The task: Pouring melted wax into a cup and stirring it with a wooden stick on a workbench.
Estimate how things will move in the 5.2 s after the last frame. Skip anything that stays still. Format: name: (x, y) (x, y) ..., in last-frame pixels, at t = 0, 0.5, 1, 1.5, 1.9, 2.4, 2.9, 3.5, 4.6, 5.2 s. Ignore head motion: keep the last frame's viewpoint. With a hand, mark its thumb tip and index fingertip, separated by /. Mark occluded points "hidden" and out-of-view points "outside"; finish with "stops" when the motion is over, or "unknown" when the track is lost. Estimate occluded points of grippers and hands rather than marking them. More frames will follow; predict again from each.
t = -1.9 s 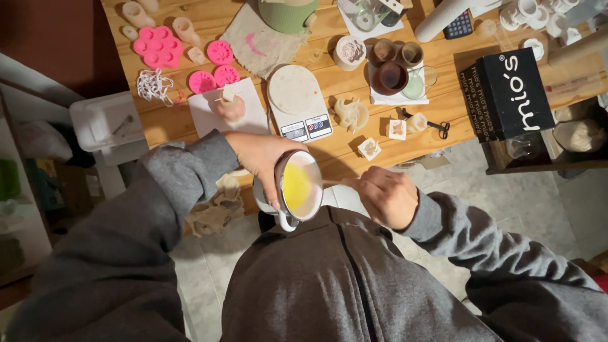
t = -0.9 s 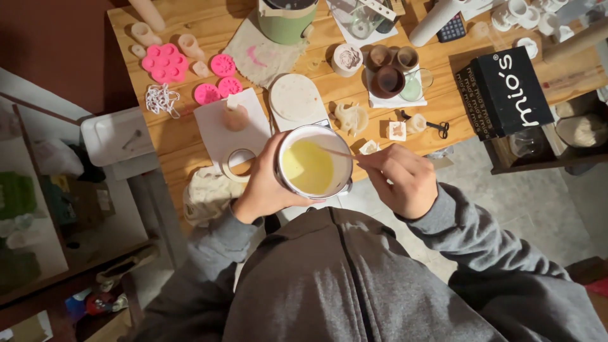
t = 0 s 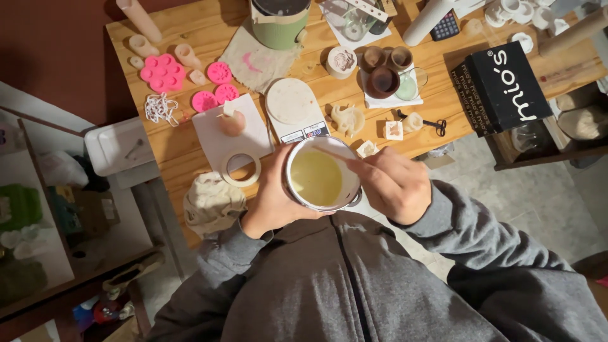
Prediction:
white enamel mug: (322, 175) (323, 177) (326, 176) (328, 178) (324, 179) (303, 192) (299, 199) (303, 188) (319, 177) (316, 183)
wooden stir stick: (333, 156) (331, 158) (334, 159) (337, 161) (353, 168) (341, 176) (328, 176) (331, 179) (335, 180) (321, 167)
left hand: (334, 212)/(309, 146) (335, 213)/(313, 148) (336, 214)/(313, 146) (335, 216)/(314, 149) (324, 222)/(316, 148) (301, 229)/(309, 176) (284, 227)/(304, 192) (290, 220)/(310, 163) (328, 198)/(305, 148) (334, 213)/(302, 163)
right hand: (361, 163)/(351, 165) (354, 168)/(347, 168) (353, 171)/(350, 172) (356, 170)/(358, 174) (384, 163)/(381, 169) (368, 172)/(362, 172) (360, 172)/(346, 171) (359, 178)/(354, 178) (345, 188)/(344, 184) (326, 175)/(326, 174)

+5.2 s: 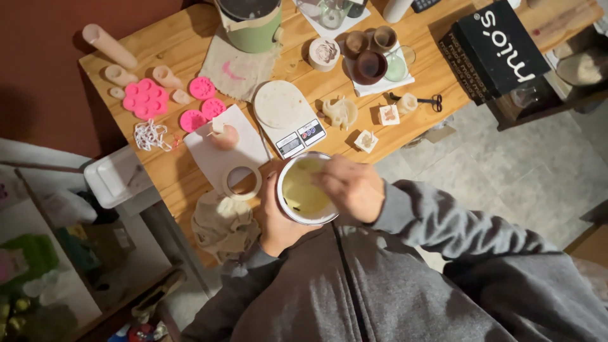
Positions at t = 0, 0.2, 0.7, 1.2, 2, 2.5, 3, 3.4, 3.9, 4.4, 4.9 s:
white enamel mug: (310, 188) (310, 186) (314, 189) (311, 189) (317, 188) (331, 191) (347, 190) (348, 193) (344, 196) (341, 198) (343, 201)
wooden stir stick: (311, 174) (313, 209) (327, 171) (325, 182) (321, 198) (349, 181) (352, 200) (368, 213) (365, 189) (348, 189) (349, 191)
left hand: (333, 214)/(292, 170) (330, 208)/(290, 166) (327, 219)/(294, 169) (327, 219)/(294, 169) (328, 218)/(300, 169) (343, 220)/(316, 170) (359, 217)/(333, 167) (364, 216)/(331, 167) (360, 231)/(325, 171) (357, 234)/(323, 176) (357, 237)/(324, 175)
right hand: (316, 182)/(317, 180) (312, 207)/(318, 211) (326, 187)/(331, 187) (306, 191)/(313, 194) (323, 214)/(325, 207) (349, 189)/(356, 191) (358, 212)/(357, 209) (381, 223)/(372, 218) (378, 203)/(382, 202) (352, 195)/(362, 198) (359, 203)/(371, 208)

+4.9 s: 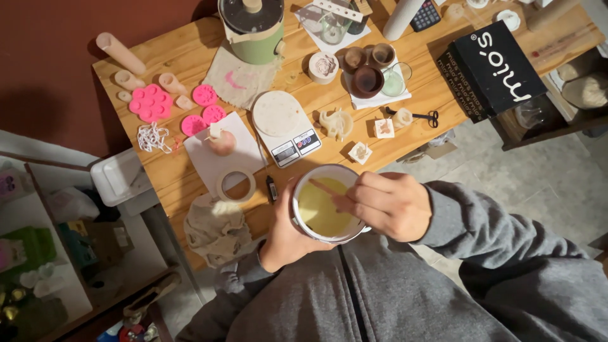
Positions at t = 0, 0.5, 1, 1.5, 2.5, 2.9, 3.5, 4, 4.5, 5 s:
white enamel mug: (329, 204) (330, 206) (332, 209) (332, 207) (330, 207) (333, 211) (336, 215) (337, 214) (337, 213) (343, 213)
wooden stir stick: (326, 190) (325, 193) (327, 198) (337, 202) (326, 197) (327, 201) (331, 207) (331, 207) (332, 208) (340, 206)
left hand: (341, 241)/(311, 178) (342, 247)/(312, 180) (342, 248)/(309, 180) (340, 247)/(310, 182) (339, 246)/(310, 181) (343, 252)/(315, 182) (344, 258)/(317, 189) (346, 256)/(313, 185) (343, 255)/(312, 183) (348, 256)/(325, 185)
right hand: (334, 202)/(347, 208) (331, 200)/(341, 206) (339, 211)/(351, 218) (344, 212)/(346, 207) (337, 214)/(348, 218) (333, 210)/(345, 216) (341, 220)/(349, 225) (346, 220)/(354, 225) (354, 228)/(358, 231) (358, 222)/(364, 227)

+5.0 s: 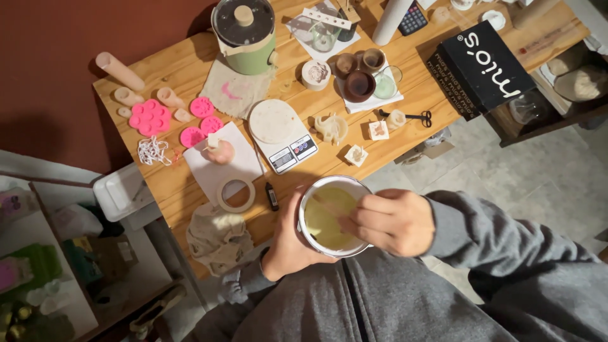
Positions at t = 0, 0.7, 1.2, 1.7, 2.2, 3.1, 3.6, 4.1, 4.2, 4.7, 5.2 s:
white enamel mug: (336, 216) (398, 224) (404, 228) (397, 229) (389, 224) (399, 205) (399, 208) (383, 211) (381, 210) (395, 222) (419, 229)
wooden stir stick: (330, 207) (422, 209) (437, 213) (416, 215) (416, 204) (425, 197) (420, 191) (401, 191) (397, 191) (412, 205) (445, 215)
left hand: (343, 258)/(317, 188) (388, 265)/(395, 192) (390, 266)/(400, 196) (388, 267)/(396, 195) (377, 259)/(385, 192) (398, 243)/(391, 176) (402, 247)/(387, 179) (374, 248)/(374, 180) (373, 247)/(373, 181) (386, 258)/(391, 188) (410, 266)/(413, 195)
right hand: (347, 221)/(355, 226) (430, 229)/(433, 239) (445, 233)/(448, 249) (420, 230)/(420, 230) (420, 211)/(421, 214) (432, 203)/(435, 206) (428, 203)/(428, 206) (404, 204)/(407, 207) (396, 203)/(401, 205) (414, 221)/(415, 222) (451, 236)/(450, 232)

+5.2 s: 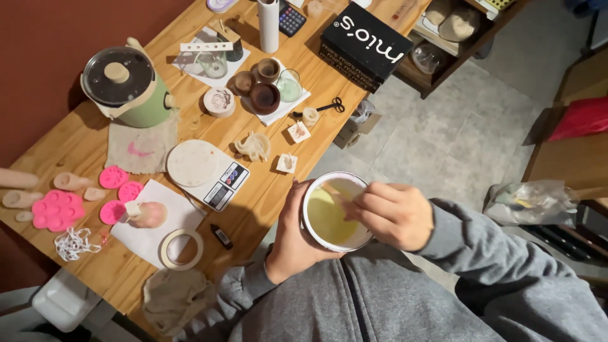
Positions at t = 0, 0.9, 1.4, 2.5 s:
left hand: (346, 249)/(319, 185) (346, 237)/(319, 177) stops
right hand: (347, 214)/(350, 209) (346, 200)/(347, 197) (346, 197)/(350, 196) (341, 196)/(347, 196)

